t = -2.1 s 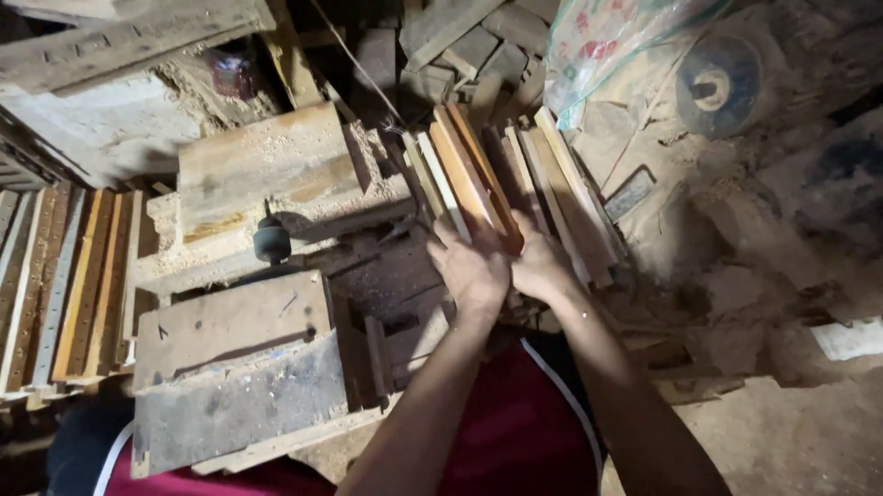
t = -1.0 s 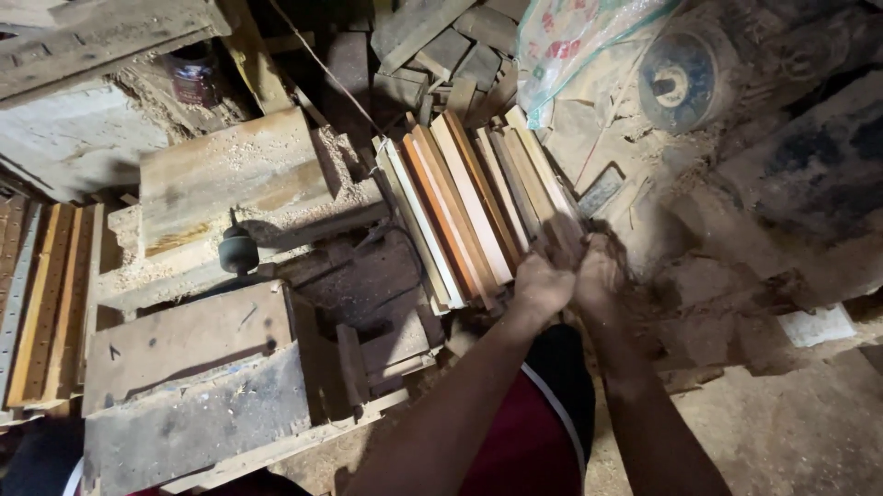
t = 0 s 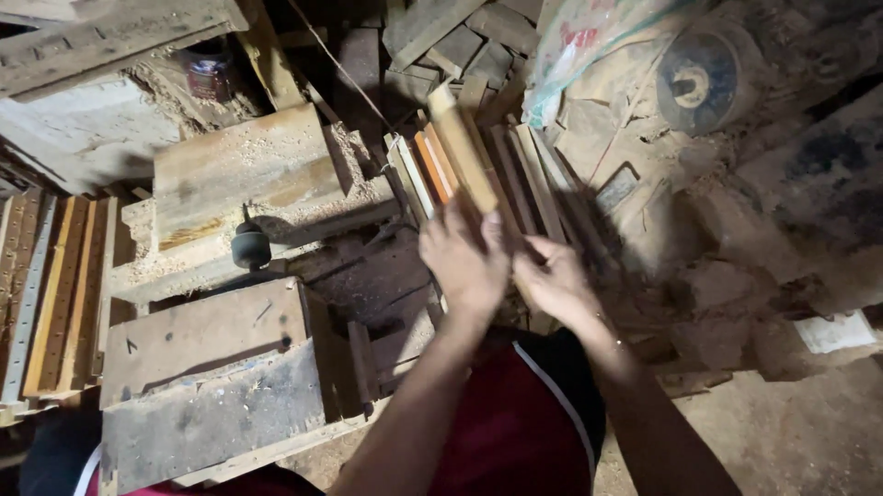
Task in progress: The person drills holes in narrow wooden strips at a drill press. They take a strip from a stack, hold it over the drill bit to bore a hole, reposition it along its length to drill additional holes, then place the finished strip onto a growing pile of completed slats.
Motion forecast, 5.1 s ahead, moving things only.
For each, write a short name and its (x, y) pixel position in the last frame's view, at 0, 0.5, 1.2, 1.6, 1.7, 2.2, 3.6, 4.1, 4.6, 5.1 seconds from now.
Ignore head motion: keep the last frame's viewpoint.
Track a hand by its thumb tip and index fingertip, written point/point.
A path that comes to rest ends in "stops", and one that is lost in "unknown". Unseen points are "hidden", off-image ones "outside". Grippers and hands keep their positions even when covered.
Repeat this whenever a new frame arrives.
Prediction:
whitish-grey wooden strip: (568, 192) (568, 192) (568, 192) (560, 185) (559, 184) (552, 179) (201, 209) (213, 184) (236, 184) (270, 171)
tan wooden strip: (477, 179) (432, 200) (428, 198) (428, 198) (428, 198) (428, 198) hidden hidden hidden hidden
pale cream wooden strip: (548, 197) (548, 197) (539, 191) (546, 190) (532, 183) (450, 187) hidden hidden hidden hidden
left hand: (496, 219)/(464, 204) (481, 254)/(441, 222) (482, 254)/(441, 221) (480, 250)/(440, 220) (471, 235)/(438, 215) (485, 238)/(443, 213) (93, 227)/(76, 196) (156, 221)/(147, 214) (190, 235)/(177, 211) (223, 221)/(219, 202)
right hand: (519, 252)/(515, 237) (548, 261)/(569, 265) (542, 243)/(562, 256) (547, 243)/(556, 252) (534, 241)/(543, 244) (572, 237)/(588, 235) (327, 188)/(332, 185) (321, 155)/(323, 136) (314, 157)/(314, 132) (269, 199)/(271, 173)

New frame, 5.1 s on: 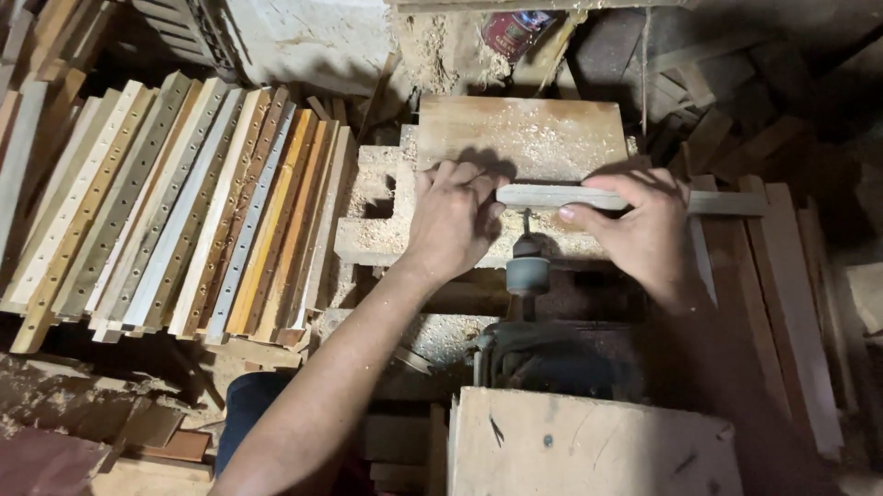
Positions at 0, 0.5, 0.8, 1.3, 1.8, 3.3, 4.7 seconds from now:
whitish-grey wooden strip: (631, 200) (638, 204) (638, 206) (640, 210) (625, 204) (601, 203) (581, 206)
left hand: (499, 218)/(500, 192) (505, 222)/(503, 199) (504, 222)/(504, 204) (507, 225)/(505, 206) (498, 224)/(493, 200) (472, 235)/(469, 204) (484, 228)/(475, 209)

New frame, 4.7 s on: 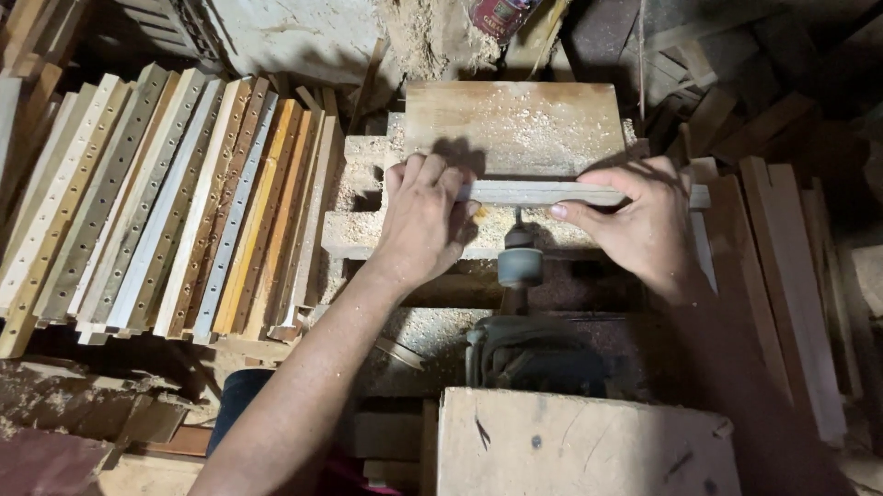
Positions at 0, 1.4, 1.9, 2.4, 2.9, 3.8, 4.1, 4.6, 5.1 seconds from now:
whitish-grey wooden strip: (573, 193) (549, 184) (514, 185) (513, 192) (494, 184) (491, 192) (474, 183) (468, 187) (466, 190)
left hand: (472, 218)/(464, 199) (466, 216)/(455, 180) (478, 210)/(467, 188) stops
right hand: (555, 212)/(581, 183) (558, 204)/(586, 168) (555, 207)/(580, 179) (551, 212)/(578, 182) (548, 208)/(571, 176) (549, 210)/(572, 178) (544, 207)/(566, 175) stops

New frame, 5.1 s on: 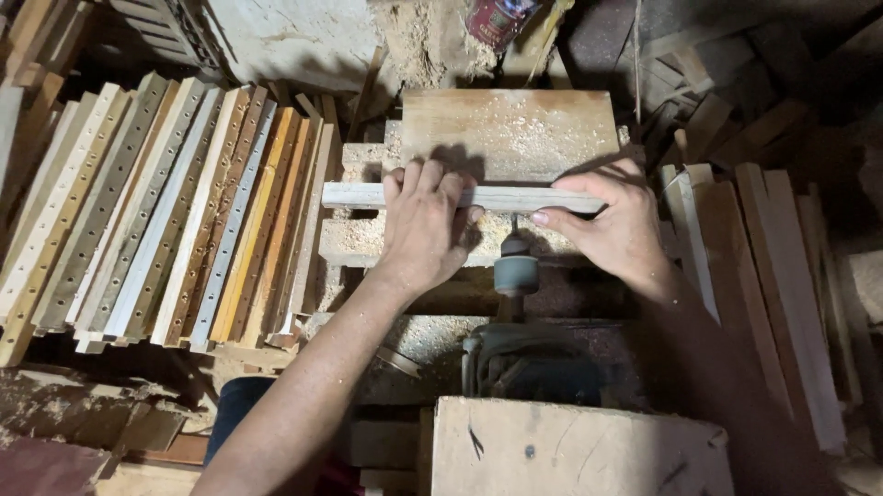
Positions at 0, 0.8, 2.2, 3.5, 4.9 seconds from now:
whitish-grey wooden strip: (464, 198) (444, 195) (419, 198) (396, 197) (622, 193)
left hand: (476, 222)/(461, 198) (479, 216)/(465, 199) (473, 224)/(462, 199) (479, 221)/(464, 201) (482, 216)/(487, 187)
right hand: (538, 219)/(559, 188) (539, 215)/(554, 187) (541, 221)/(552, 193) (536, 218)/(535, 192) (546, 214)/(565, 178)

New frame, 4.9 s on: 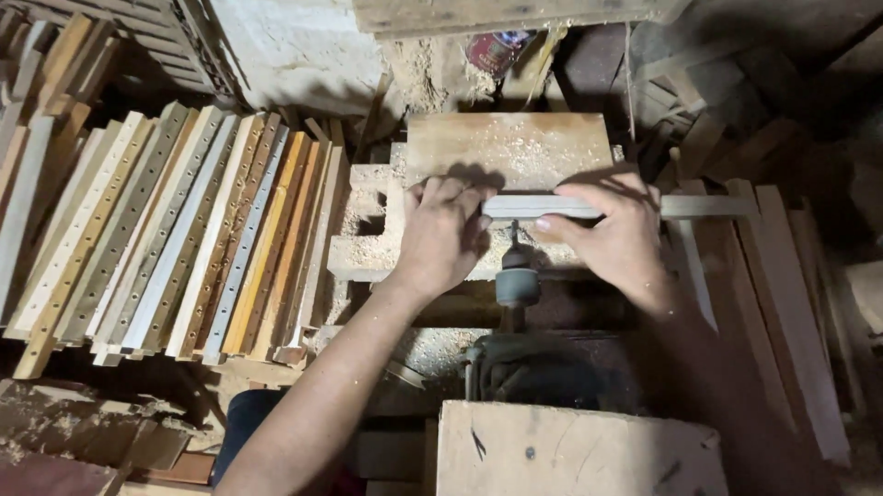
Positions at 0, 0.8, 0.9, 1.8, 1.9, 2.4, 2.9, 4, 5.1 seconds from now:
whitish-grey wooden strip: (617, 207) (623, 210) (623, 211) (609, 209) (609, 209) (596, 201) (586, 211) (564, 210) (539, 207)
left hand: (483, 229)/(487, 202) (497, 234)/(493, 213) (497, 235)/(493, 215) (483, 228)/(477, 210) (484, 228)/(476, 211) (477, 232)/(467, 203) (456, 242)/(457, 210) (482, 229)/(472, 207) (475, 236)/(464, 207)
right hand: (545, 227)/(561, 193) (555, 225)/(570, 200) (555, 226)/(570, 201) (552, 226)/(573, 198) (552, 227)/(574, 199) (554, 224)/(579, 189) (560, 226)/(581, 199) (537, 227)/(559, 200) (545, 225)/(567, 198)

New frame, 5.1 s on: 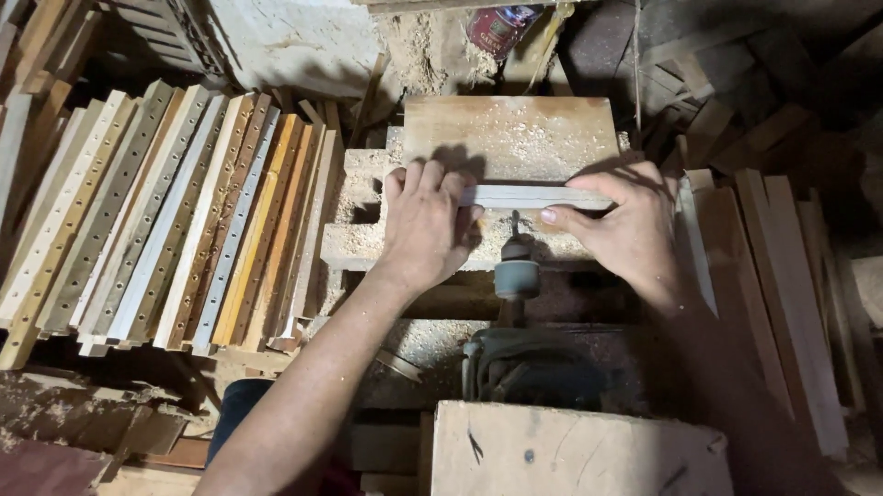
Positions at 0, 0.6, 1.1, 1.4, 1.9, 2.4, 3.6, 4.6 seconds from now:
whitish-grey wooden strip: (539, 197) (530, 193) (513, 197) (512, 204) (494, 194) (489, 202) (466, 205) (443, 200)

